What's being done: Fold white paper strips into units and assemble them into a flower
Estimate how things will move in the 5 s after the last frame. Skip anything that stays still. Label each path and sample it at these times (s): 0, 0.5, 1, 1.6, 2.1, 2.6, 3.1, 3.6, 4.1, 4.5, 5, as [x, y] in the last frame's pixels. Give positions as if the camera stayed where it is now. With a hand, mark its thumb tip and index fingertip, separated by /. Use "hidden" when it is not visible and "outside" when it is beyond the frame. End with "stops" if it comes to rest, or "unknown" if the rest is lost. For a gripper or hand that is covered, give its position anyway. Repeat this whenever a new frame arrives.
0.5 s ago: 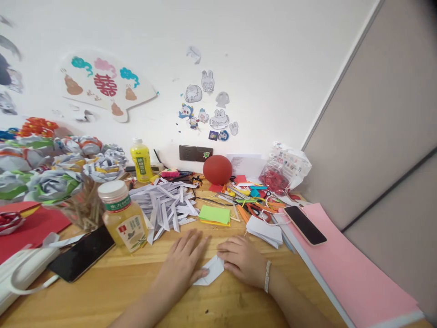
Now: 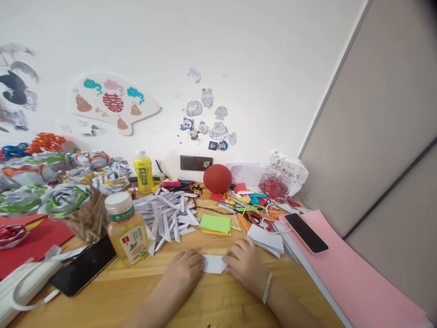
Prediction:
left hand: [202, 266]/[205, 270] [205, 267]/[204, 274] [203, 261]/[200, 271] [202, 258]/[201, 266] [202, 260]/[201, 267] [211, 271]/[216, 267] [214, 279]/[218, 270] [213, 281]/[217, 270] [209, 273]/[216, 264] [207, 265]/[209, 267] [201, 262]/[201, 268]
right hand: [224, 267]/[225, 262] [223, 267]/[225, 266] [220, 270]/[224, 265] [221, 265]/[224, 265] [220, 260]/[223, 263] [220, 259]/[223, 263] [220, 260]/[223, 263] [221, 259]/[225, 262] [222, 261]/[220, 258] [220, 261]/[221, 267] [216, 267]/[219, 266]

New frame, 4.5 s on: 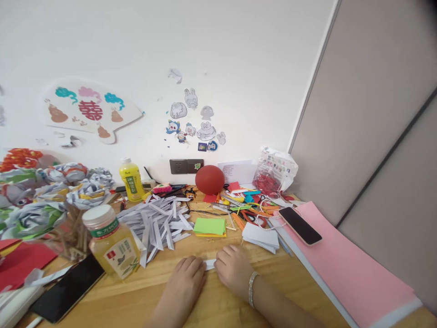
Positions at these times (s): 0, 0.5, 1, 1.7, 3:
white paper strip: [210, 264] [208, 269] [207, 273] [210, 265] [212, 270]
left hand: [202, 270]/[205, 272] [197, 267]/[197, 273] [197, 272]/[195, 279] [199, 273]/[197, 281] [202, 271]/[197, 284]
right hand: [217, 264]/[218, 269] [213, 271]/[216, 269] [214, 274]/[213, 270] [215, 264]/[212, 263] [214, 269]/[212, 268]

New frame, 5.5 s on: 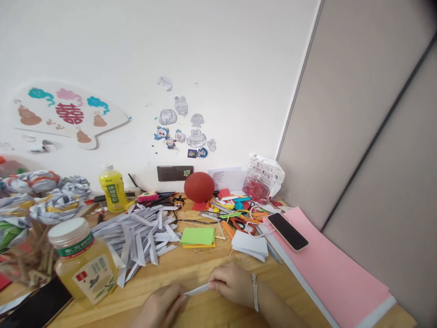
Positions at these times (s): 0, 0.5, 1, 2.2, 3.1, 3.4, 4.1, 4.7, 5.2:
white paper strip: [198, 291] [197, 287] [197, 292] [152, 257] hidden hidden hidden hidden hidden
white paper strip: hidden hidden hidden [251, 244] [198, 285] [195, 297] [201, 293] [203, 291] [202, 290]
right hand: [210, 287]/[208, 288] [210, 281]/[207, 288] [209, 287]/[202, 288] [229, 253]/[221, 251] [204, 285]/[205, 295] [197, 320]/[195, 312] [210, 294]/[204, 292] [209, 288]/[204, 289] [210, 287]/[205, 287]

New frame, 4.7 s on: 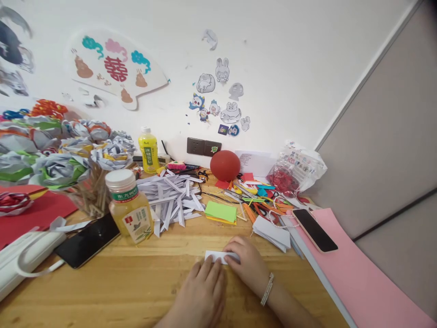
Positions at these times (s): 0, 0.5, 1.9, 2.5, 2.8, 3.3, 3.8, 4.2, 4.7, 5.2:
white paper strip: [221, 258] [220, 257] [223, 262] [216, 254] [217, 257] [217, 258] [217, 253] stops
left hand: [226, 293]/[226, 271] [224, 292]/[226, 270] [217, 265]/[220, 263] [213, 269]/[207, 276] [213, 275]/[206, 283] [215, 270]/[211, 277] [213, 266]/[211, 272] [217, 264]/[211, 269] stops
right hand: [227, 257]/[223, 256] [227, 256]/[223, 255] [225, 266]/[224, 264] [226, 266]/[219, 271] [226, 276]/[222, 278] [220, 278]/[225, 272] [221, 267]/[224, 268] [221, 264]/[224, 267] [219, 270]/[223, 258] [228, 255]/[224, 257]

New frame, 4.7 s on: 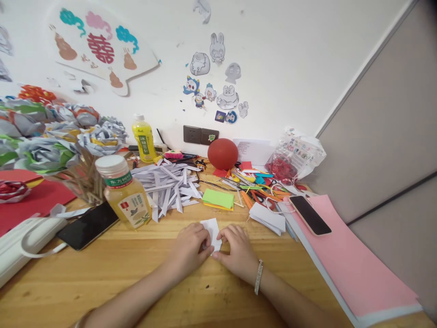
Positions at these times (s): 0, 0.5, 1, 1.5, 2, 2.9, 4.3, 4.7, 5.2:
white paper strip: [212, 234] [213, 236] [212, 236] [219, 238] [216, 235] [214, 244] [214, 241] stops
left hand: [210, 247]/[208, 248] [211, 247]/[207, 248] [195, 227]/[204, 221] [200, 244]/[212, 243] [202, 241]/[212, 237] [214, 259]/[206, 259] [211, 248]/[208, 252] [213, 246]/[205, 249] [212, 245]/[205, 249]
right hand: [216, 252]/[219, 242] [225, 239]/[220, 240] [217, 255]/[218, 239] [236, 229]/[231, 225] [219, 240]/[223, 249] [215, 260]/[220, 254] [216, 251]/[218, 250] [214, 253]/[218, 248] [212, 258]/[218, 247]

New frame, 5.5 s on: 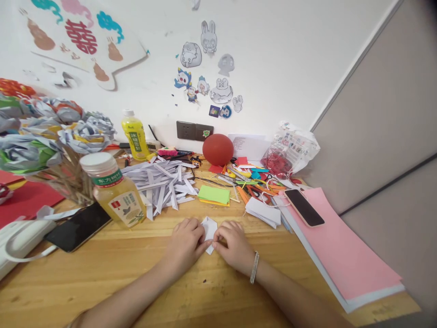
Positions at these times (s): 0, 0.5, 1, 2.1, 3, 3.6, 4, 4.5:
left hand: [210, 240]/[202, 243] [209, 239]/[203, 240] [209, 240]/[203, 241] [202, 233]/[206, 230] [201, 228]/[200, 232] [200, 230]/[201, 229] [197, 247]/[200, 234] [196, 239]/[196, 233]
right hand: [214, 242]/[216, 243] [211, 245]/[216, 242] [221, 238]/[218, 236] [219, 240]/[221, 237] [219, 230]/[221, 235] [218, 229]/[222, 233] [219, 230]/[223, 231] [219, 239]/[214, 236]

